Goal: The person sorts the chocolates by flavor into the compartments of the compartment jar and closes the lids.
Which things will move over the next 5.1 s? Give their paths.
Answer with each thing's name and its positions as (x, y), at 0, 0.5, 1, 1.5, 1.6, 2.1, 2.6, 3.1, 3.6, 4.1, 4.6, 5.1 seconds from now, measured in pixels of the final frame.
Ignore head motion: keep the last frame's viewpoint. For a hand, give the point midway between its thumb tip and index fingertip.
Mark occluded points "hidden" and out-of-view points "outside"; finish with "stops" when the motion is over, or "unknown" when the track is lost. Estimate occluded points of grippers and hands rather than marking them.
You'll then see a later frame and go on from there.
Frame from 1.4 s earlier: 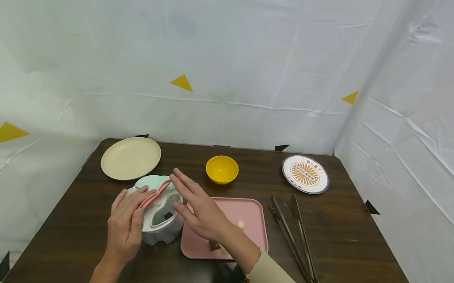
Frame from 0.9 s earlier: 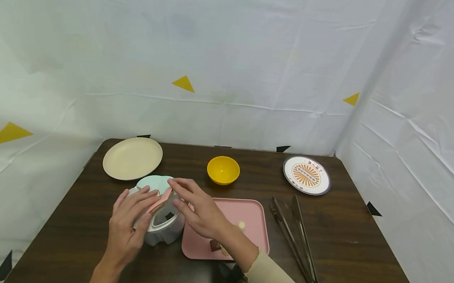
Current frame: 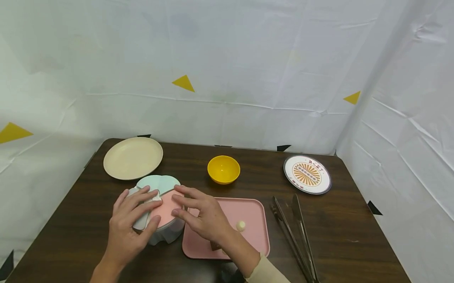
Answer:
left hand: (166, 207) (166, 209) (166, 209) (167, 211) (165, 210) (148, 214) (155, 220) (163, 219) (163, 216) (158, 209) (154, 201) (153, 201)
right hand: (177, 202) (179, 201) (179, 203) (173, 215) (173, 215) (178, 206) (175, 217) (182, 207) (182, 205) (183, 197) (184, 193) (184, 189)

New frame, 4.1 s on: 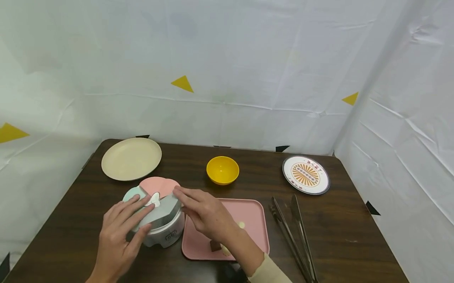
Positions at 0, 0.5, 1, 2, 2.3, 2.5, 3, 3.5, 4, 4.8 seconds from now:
metal tongs: (296, 238) (296, 238) (296, 238) (296, 238) (296, 238) (292, 226) (294, 231) (293, 225) (265, 234) (263, 234)
left hand: (158, 210) (153, 202) stops
right hand: (182, 198) (183, 194) (183, 190) (235, 201) (280, 208) (294, 219) (295, 229) (296, 226) (272, 234) (269, 234)

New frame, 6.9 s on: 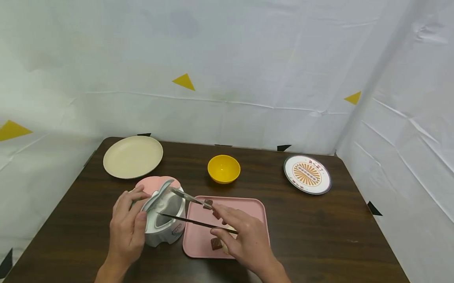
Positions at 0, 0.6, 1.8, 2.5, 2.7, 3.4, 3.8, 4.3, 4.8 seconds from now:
metal tongs: (204, 217) (250, 212) (252, 233) (245, 215) (227, 213) (196, 216) (200, 218) (244, 232) (253, 248)
round white chocolate: (229, 231) (229, 231) (229, 228) (217, 203) (197, 201) (169, 208) hidden hidden hidden
right hand: (215, 215) (255, 212) (260, 232) (255, 217) (240, 214) (212, 215) (217, 217) (251, 231) (262, 245)

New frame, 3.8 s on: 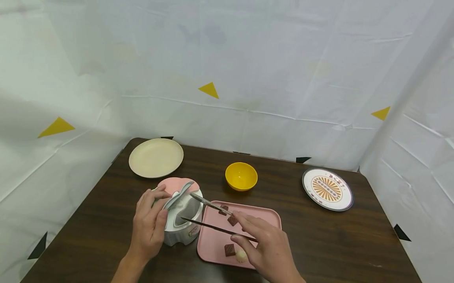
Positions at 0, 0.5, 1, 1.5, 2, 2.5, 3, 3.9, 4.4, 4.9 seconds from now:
metal tongs: (218, 221) (260, 239) (270, 257) (268, 256) (271, 244) (252, 224) (224, 218) (234, 221) (286, 227) (321, 242)
round white chocolate: (241, 256) (241, 256) (241, 256) (242, 251) (243, 237) (211, 214) (192, 207) hidden hidden hidden
right hand: (234, 222) (267, 240) (277, 256) (275, 255) (279, 247) (256, 227) (235, 220) (243, 221) (287, 228) (323, 246)

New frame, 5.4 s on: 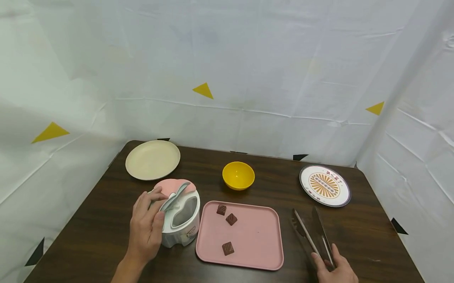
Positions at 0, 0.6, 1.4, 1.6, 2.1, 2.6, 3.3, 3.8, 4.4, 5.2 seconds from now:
left hand: (171, 203) (171, 204) (171, 204) (172, 204) (172, 204) (172, 204) (180, 210) (181, 212) (172, 207) (167, 222)
right hand: (323, 246) (319, 246) (315, 237) (293, 224) (219, 197) (187, 193) (193, 199) (193, 203) (189, 213) (198, 201)

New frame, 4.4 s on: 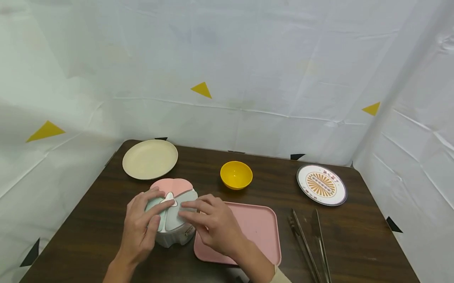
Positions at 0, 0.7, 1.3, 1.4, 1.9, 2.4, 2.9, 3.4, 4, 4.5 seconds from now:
left hand: (170, 206) (166, 222) (179, 219) (179, 217) (177, 217) (169, 206) stops
right hand: (188, 213) (196, 200) (190, 213) (190, 213) (192, 210) (197, 198) (196, 197) (197, 197) (220, 206) (297, 218)

